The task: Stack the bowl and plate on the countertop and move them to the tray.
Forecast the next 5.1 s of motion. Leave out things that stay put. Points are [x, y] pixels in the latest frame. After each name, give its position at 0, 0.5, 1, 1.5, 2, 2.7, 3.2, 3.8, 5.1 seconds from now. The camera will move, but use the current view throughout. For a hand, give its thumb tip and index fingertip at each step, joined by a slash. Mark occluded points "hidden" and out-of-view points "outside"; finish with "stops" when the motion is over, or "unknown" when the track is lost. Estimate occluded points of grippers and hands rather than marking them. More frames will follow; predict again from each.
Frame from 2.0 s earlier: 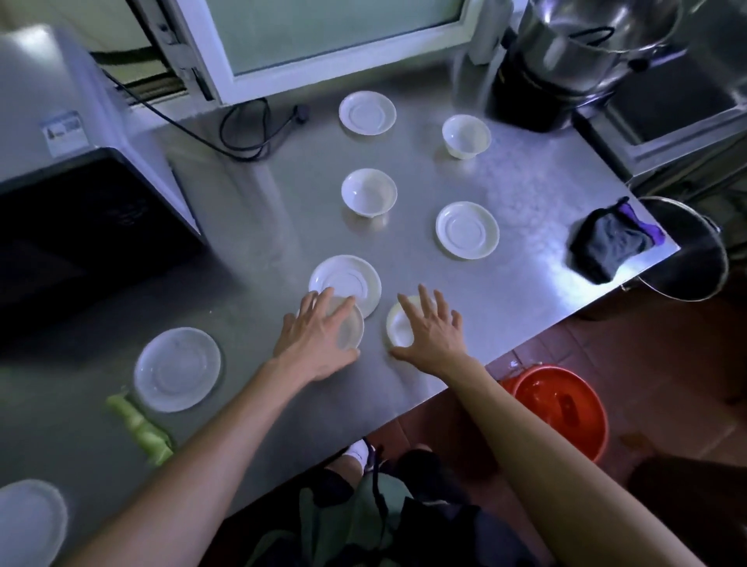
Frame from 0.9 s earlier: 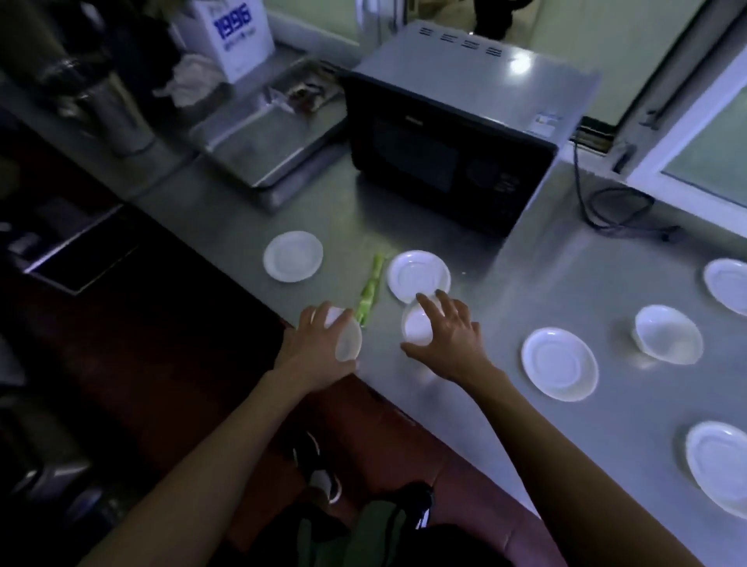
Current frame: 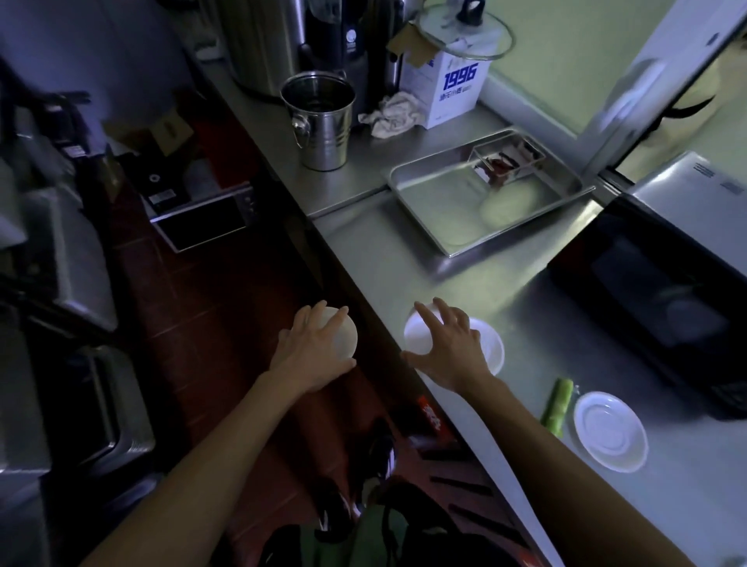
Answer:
small white bowl: [330, 334] [334, 236] [402, 182] [436, 174] [461, 176] [464, 171] hidden hidden hidden
small white bowl: [431, 332] [407, 239] [470, 217] [483, 214] [483, 213] [483, 203] [460, 185] [461, 190] [465, 189]
left hand: [356, 359]/[345, 304] [353, 259]/[347, 219] [415, 203]/[413, 171] [442, 192]/[453, 165] [459, 193]/[478, 173] [461, 175]/[472, 164] [440, 148]/[448, 146] [442, 150]/[451, 148] [445, 195]/[458, 191]
right hand: [402, 357]/[419, 305] [384, 249]/[404, 211] [451, 215]/[477, 187] [460, 200]/[492, 182] [460, 194]/[494, 183] [463, 185]/[495, 172] [443, 172]/[470, 158] [440, 176]/[467, 162] [463, 219]/[486, 216]

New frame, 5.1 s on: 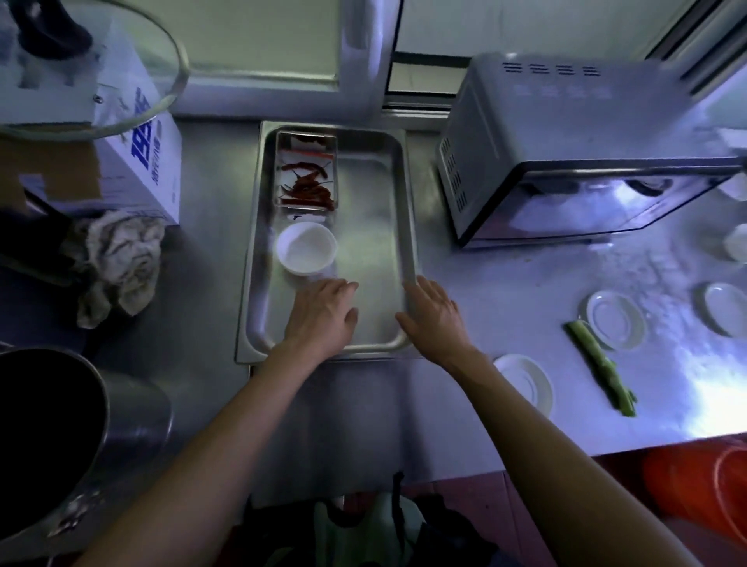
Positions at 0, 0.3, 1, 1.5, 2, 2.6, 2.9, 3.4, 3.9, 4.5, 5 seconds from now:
left hand: [353, 313]/[352, 289] [428, 340]/[427, 312] [708, 461]/[708, 428] outside outside outside outside outside outside outside outside
right hand: [399, 315]/[406, 283] [482, 360]/[491, 325] outside outside outside outside outside outside outside outside outside

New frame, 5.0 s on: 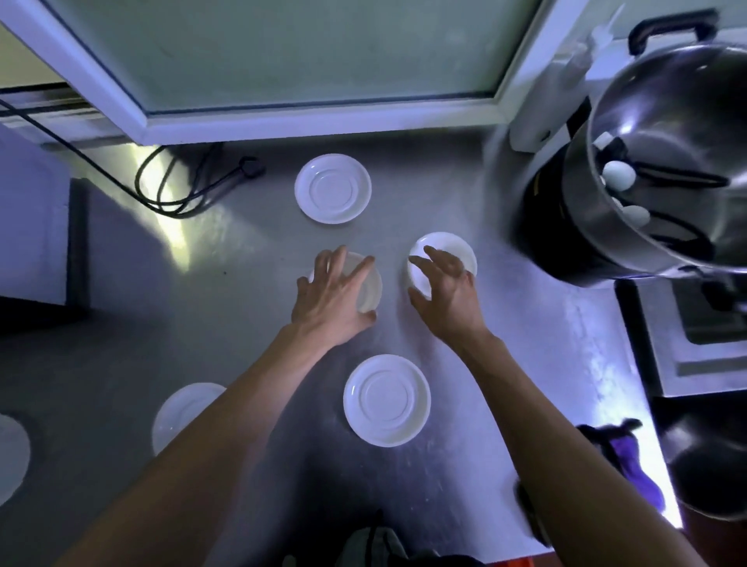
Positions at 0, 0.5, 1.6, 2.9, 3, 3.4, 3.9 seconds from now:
small white bowl: [349, 284] [361, 280] [160, 483] outside outside outside outside
small white bowl: [442, 264] [434, 263] [262, 428] outside outside outside outside
left hand: [373, 316]/[368, 258] [386, 310]/[380, 255] [200, 513]/[163, 451] outside outside outside outside
right hand: [414, 289]/[416, 258] [406, 284]/[425, 240] [235, 476]/[235, 406] outside outside outside outside

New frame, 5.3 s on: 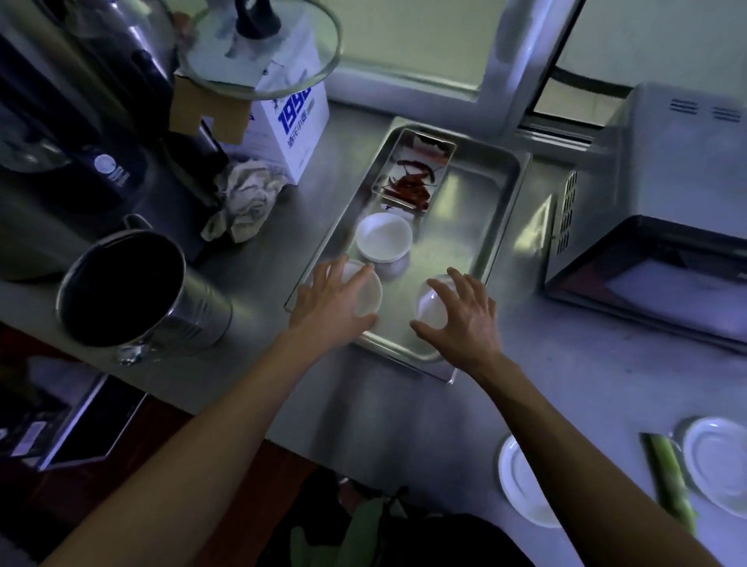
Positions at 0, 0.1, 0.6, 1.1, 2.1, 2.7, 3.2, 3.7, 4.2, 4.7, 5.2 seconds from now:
small white bowl: [351, 290] [355, 277] [379, 227] [383, 230] hidden hidden hidden hidden hidden hidden hidden
small white bowl: [446, 305] [451, 299] [440, 270] [435, 262] [383, 226] [380, 233] [382, 244] stops
left hand: [375, 317]/[368, 264] [377, 304]/[374, 251] [392, 255]/[396, 206] [395, 258]/[406, 216] [334, 237]/[342, 211] [332, 241]/[336, 216] [330, 256]/[334, 230] [347, 307]/[348, 275] [450, 367]/[465, 334] [530, 494]/[560, 455] [552, 561]/[580, 514]
right hand: [414, 325]/[431, 281] [416, 319]/[436, 276] [405, 278]/[432, 244] [404, 267]/[432, 237] [356, 235]/[378, 204] [354, 252]/[372, 219] [365, 257]/[380, 231] [399, 292]/[410, 259] [500, 400]/[522, 368] [564, 536]/[598, 512] outside/[619, 557]

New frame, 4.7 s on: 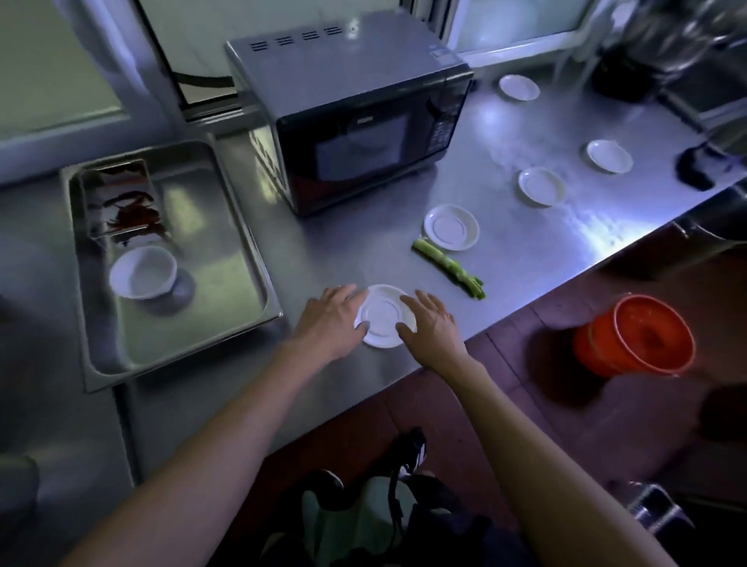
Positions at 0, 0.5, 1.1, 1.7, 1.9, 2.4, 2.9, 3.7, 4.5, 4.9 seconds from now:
small white plate: [384, 316] [384, 316] [384, 316] [384, 299] [390, 282] [406, 249] [407, 246] [383, 281] [258, 398] [203, 350]
small white plate: [452, 227] [452, 227] [452, 227] [452, 227] [452, 227] [452, 227] [446, 232] [419, 238] [317, 314] [271, 282]
left hand: [366, 321]/[363, 286] [413, 346]/[405, 310] [412, 335]/[396, 292] [410, 325]/[398, 272] [417, 307]/[404, 256] [437, 268]/[417, 220] [442, 259]/[411, 218] [424, 290]/[382, 252] [316, 388]/[242, 358] [260, 345]/[188, 312]
right hand: [399, 324]/[405, 296] [437, 342]/[436, 310] [434, 330]/[430, 302] [423, 292]/[420, 266] [432, 274]/[428, 245] [444, 242]/[447, 217] [430, 250]/[427, 210] [410, 264]/[400, 217] [313, 362]/[284, 301] [263, 324]/[241, 265]

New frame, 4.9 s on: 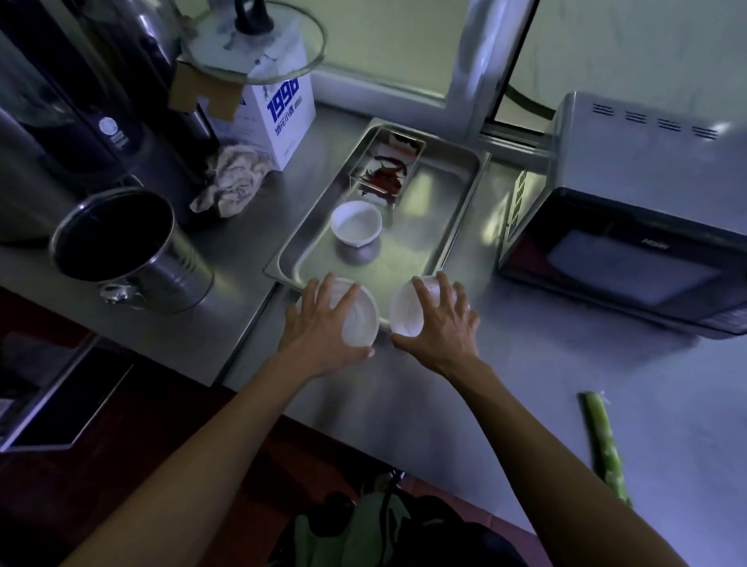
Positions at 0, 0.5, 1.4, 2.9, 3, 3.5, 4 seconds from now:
small white plate: [338, 317] [350, 275] [382, 283] hidden hidden hidden hidden
small white plate: [427, 312] [431, 283] [463, 289] [386, 269] [385, 274] [382, 285] [382, 286]
left hand: [374, 354]/[354, 283] [378, 308]/[371, 247] [397, 314]/[406, 264] [326, 257]/[329, 233] [326, 257]/[328, 233] [325, 259]/[327, 237] [325, 259]/[327, 240]
right hand: [391, 339]/[418, 281] [392, 302]/[425, 251] [421, 295]/[469, 257] [350, 279]/[380, 235] [348, 285]/[377, 241] [349, 297]/[378, 256] [346, 300]/[375, 261]

